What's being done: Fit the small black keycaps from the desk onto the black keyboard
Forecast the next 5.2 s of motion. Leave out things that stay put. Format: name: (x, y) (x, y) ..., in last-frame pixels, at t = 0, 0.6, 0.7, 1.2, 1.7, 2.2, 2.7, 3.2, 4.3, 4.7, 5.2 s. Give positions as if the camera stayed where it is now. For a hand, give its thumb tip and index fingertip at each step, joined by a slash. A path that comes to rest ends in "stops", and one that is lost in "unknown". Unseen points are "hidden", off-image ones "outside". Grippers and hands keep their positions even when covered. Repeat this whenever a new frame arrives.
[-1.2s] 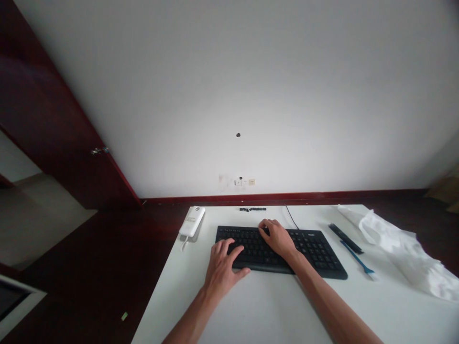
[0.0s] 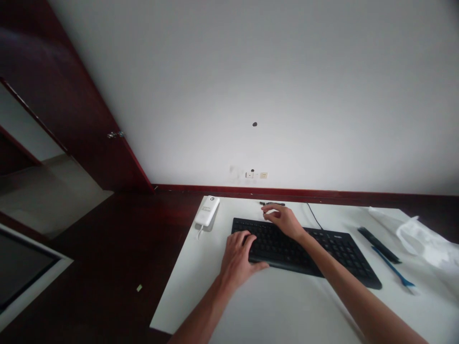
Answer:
small black keycap: (264, 212) (271, 223) (270, 224) (263, 226) (262, 225) (260, 225) (260, 227) (261, 227) hidden hidden hidden
small black keycap: hidden (261, 203) (261, 203) (261, 203) (261, 203) (261, 203) (261, 203) (261, 203) (262, 202) (261, 208) (280, 215)
left hand: (268, 263)/(258, 239) (240, 209)/(240, 214) stops
right hand: (265, 214)/(262, 211) (272, 225)/(270, 222) (272, 226)/(270, 223) (266, 225)/(262, 227) (264, 224)/(259, 224) (264, 225)/(258, 226) (265, 230)/(259, 229) (265, 230)/(260, 232) (262, 207)/(261, 201) (262, 210)/(260, 209) (281, 216)/(280, 214)

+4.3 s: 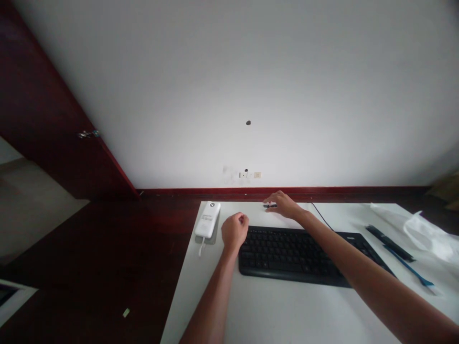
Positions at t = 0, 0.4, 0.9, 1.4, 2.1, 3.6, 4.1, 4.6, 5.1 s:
small black keycap: (265, 204) (266, 211) (289, 218) (275, 224) (272, 228) (276, 232) (275, 231) (274, 231) hidden
left hand: (245, 216)/(246, 222) (245, 216)/(246, 222) (244, 216)/(245, 221) (262, 220)/(262, 223) (269, 226)/(268, 232) (244, 212)/(247, 218) stops
right hand: (266, 209)/(264, 203) (268, 213)/(265, 213) (290, 219)/(288, 217) (277, 226)/(275, 224) (274, 230)/(272, 228) (278, 233)/(274, 233) (278, 233)/(274, 234) (282, 232)/(277, 238) (279, 243)/(273, 241)

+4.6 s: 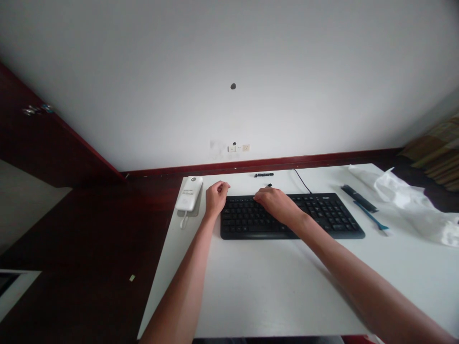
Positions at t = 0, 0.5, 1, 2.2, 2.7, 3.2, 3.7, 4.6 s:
small black keycap: (270, 185) (270, 185) (270, 185) (273, 181) (272, 182) (264, 191) (262, 199) (262, 199)
right hand: (263, 199)/(258, 204) (260, 208)/(255, 207) (258, 197)/(254, 198) (275, 180)/(270, 179) (273, 185)/(271, 181) (267, 192)/(261, 191) (265, 200)/(262, 201) (265, 199)/(260, 200)

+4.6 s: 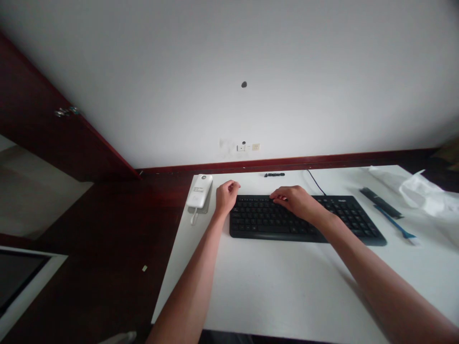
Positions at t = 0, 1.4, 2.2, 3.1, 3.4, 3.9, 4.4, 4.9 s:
small black keycap: (266, 175) (266, 175) (266, 175) (266, 174) (270, 180) (269, 200) (262, 210) (268, 202)
right hand: (275, 199)/(270, 200) (278, 199)/(272, 202) (269, 201)/(262, 200) (267, 176)/(266, 174) (272, 182)/(268, 179) (272, 203)/(265, 200) (268, 220)/(261, 210) (271, 205)/(265, 201)

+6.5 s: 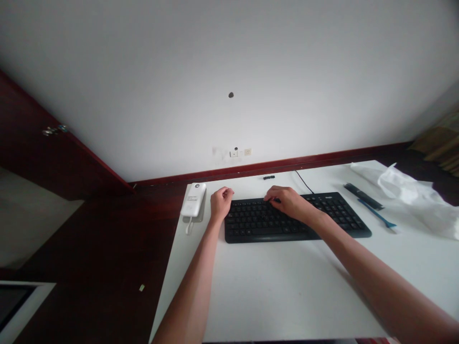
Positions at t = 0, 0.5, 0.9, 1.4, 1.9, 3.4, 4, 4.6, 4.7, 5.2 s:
right hand: (273, 201)/(264, 202) (270, 200)/(264, 200) (272, 201)/(268, 201) (274, 201)/(268, 204) (272, 205)/(274, 211) (276, 197)/(271, 198) (276, 199)/(272, 201) stops

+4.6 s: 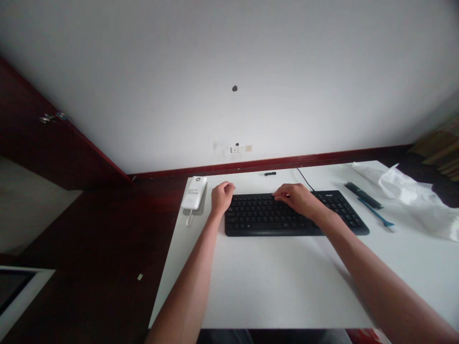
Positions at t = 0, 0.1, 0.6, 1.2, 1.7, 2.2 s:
left hand: (233, 185)/(235, 191) (234, 185)/(235, 191) (232, 185)/(235, 190) (234, 186)/(237, 191) (243, 192)/(246, 193) (258, 226)/(250, 207)

